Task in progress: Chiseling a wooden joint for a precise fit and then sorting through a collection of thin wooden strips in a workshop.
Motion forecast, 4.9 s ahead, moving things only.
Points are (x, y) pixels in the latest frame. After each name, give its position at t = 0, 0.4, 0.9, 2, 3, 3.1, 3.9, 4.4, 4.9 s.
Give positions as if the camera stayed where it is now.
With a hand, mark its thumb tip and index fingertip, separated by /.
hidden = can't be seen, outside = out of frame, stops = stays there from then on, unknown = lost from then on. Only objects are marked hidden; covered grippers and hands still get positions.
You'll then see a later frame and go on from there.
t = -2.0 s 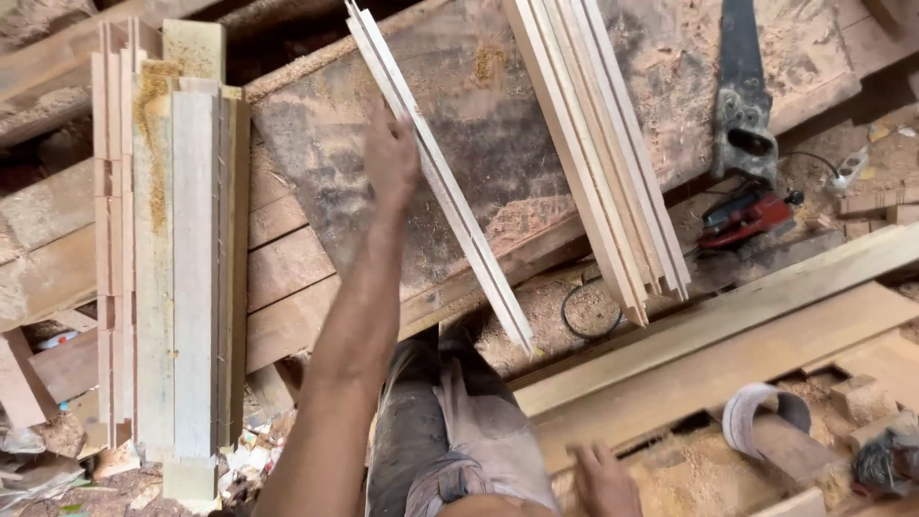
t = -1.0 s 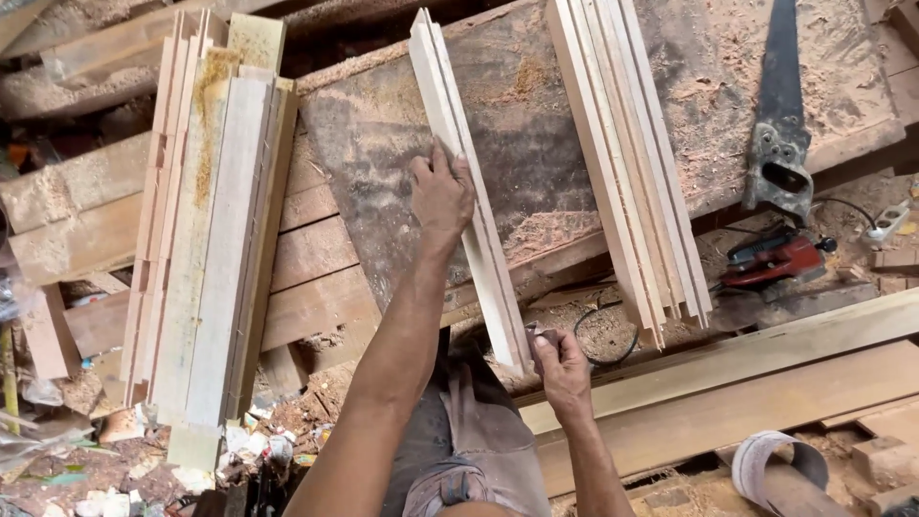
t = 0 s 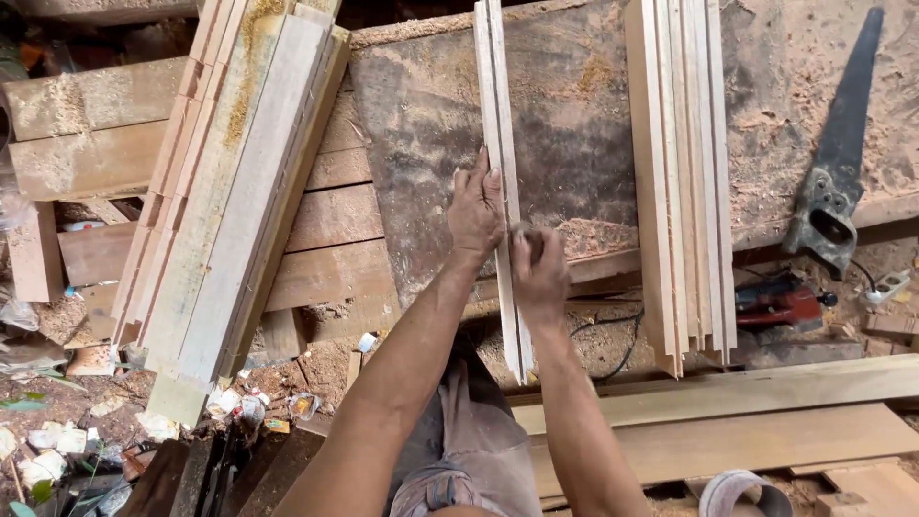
pale pinkish grooved wooden strip: (503, 180) (508, 185) (514, 208) (511, 196) (518, 193) (520, 215) (512, 196) (630, 171) (623, 172)
small folded sandpaper piece: (530, 238) (533, 314) (511, 77) (565, 393) (493, 180) (484, 104) hidden hidden hidden
left hand: (496, 174)/(486, 151) (499, 171)/(489, 147) (496, 177)/(490, 154) (485, 220)/(483, 196) (485, 300)/(528, 309) (492, 301)/(530, 329) (503, 302)/(537, 324) (615, 336)/(582, 358) (275, 300)/(206, 269)
right hand: (515, 240)/(526, 238) (525, 315)/(528, 311) (504, 78)/(510, 75) (559, 392)/(559, 391) (488, 196)/(484, 173) (480, 122)/(473, 97) (529, 445)/(532, 432) unknown

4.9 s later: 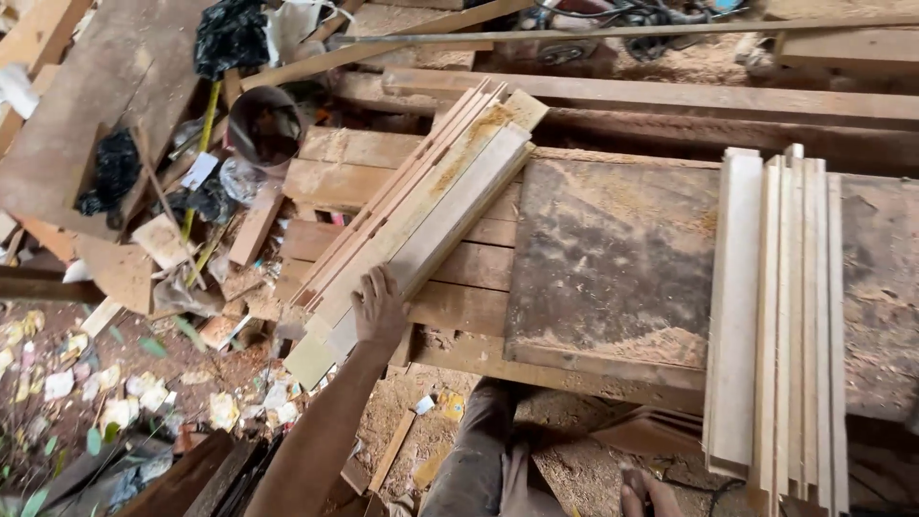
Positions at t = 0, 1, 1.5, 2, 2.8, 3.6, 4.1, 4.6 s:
whitish grooved wooden strip: (434, 234) (625, 326) (622, 320) (621, 324) (623, 326) (620, 309) (619, 309) (619, 272)
small folded sandpaper piece: hidden (683, 441) (614, 476) (634, 312) (638, 264) (633, 239) (654, 149) (613, 359)
left hand: (411, 307)/(381, 264) (608, 385)/(613, 400) (586, 382)/(622, 422) (588, 380)/(618, 416) (590, 382)/(616, 420) (590, 355)/(616, 375) (593, 364)/(613, 398) (599, 357)/(623, 392)

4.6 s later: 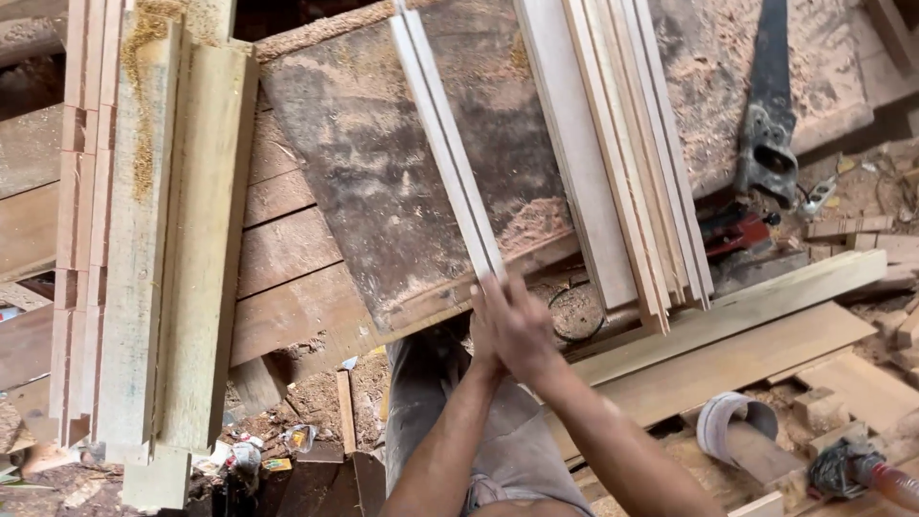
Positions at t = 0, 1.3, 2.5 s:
whitish grooved wooden strip: (457, 180) (492, 219) (482, 202)
small folded sandpaper piece: (495, 287) (519, 366) (467, 43)
left hand: (481, 289)/(519, 304) (474, 310)/(517, 325) (472, 309)/(513, 342)
right hand: (489, 298)/(477, 278) (520, 372)/(519, 361) (465, 61)/(457, 60)

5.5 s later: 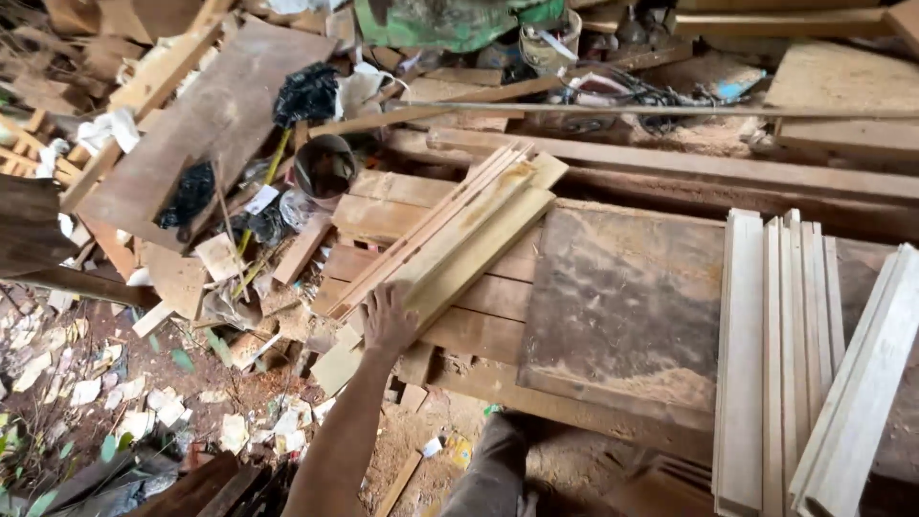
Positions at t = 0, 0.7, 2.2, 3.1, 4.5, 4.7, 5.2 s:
yellowish grooved wooden strip: (442, 251) (585, 331) (616, 342) (619, 323) (620, 315) (615, 308) (611, 309)
small folded sandpaper piece: hidden outside (609, 421) (638, 257) outside (640, 513) (597, 444)
left hand: (413, 317)/(394, 290) (579, 384)/(574, 401) (581, 406)/(603, 438) (582, 399)/(605, 427) (607, 416)/(584, 411) (613, 426)/(583, 406) (581, 396)/(607, 425)

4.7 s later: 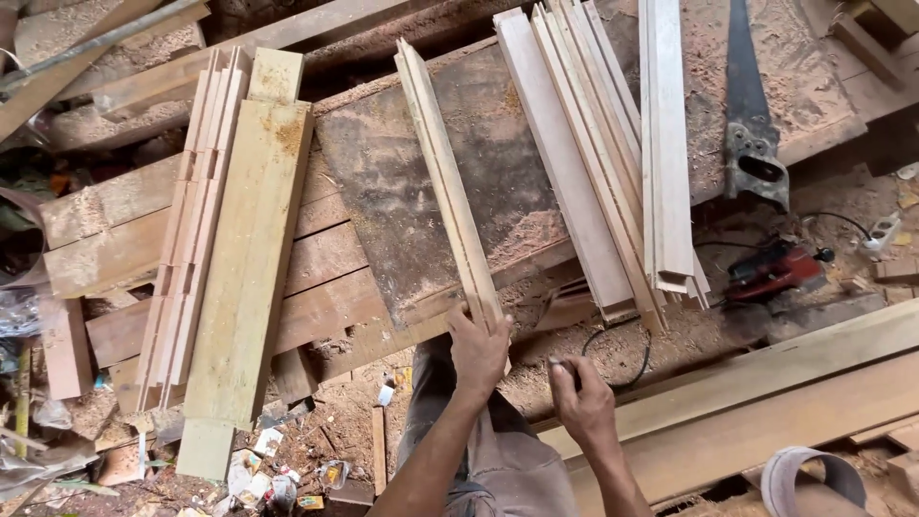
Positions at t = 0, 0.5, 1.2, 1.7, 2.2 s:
yellowish grooved wooden strip: (451, 201) (457, 195) (461, 186) (470, 200) (470, 197)
small folded sandpaper piece: (563, 368) (503, 335) (498, 297) (445, 98) (440, 109)
left hand: (507, 314)/(475, 309) (471, 294)/(507, 304) (467, 287)/(502, 307) (471, 291)/(500, 310) (464, 282)/(511, 297)
right hand: (559, 370)/(559, 368) (508, 338)/(505, 333) (495, 298)/(493, 300) (441, 102)/(441, 102) (449, 119)/(435, 116)

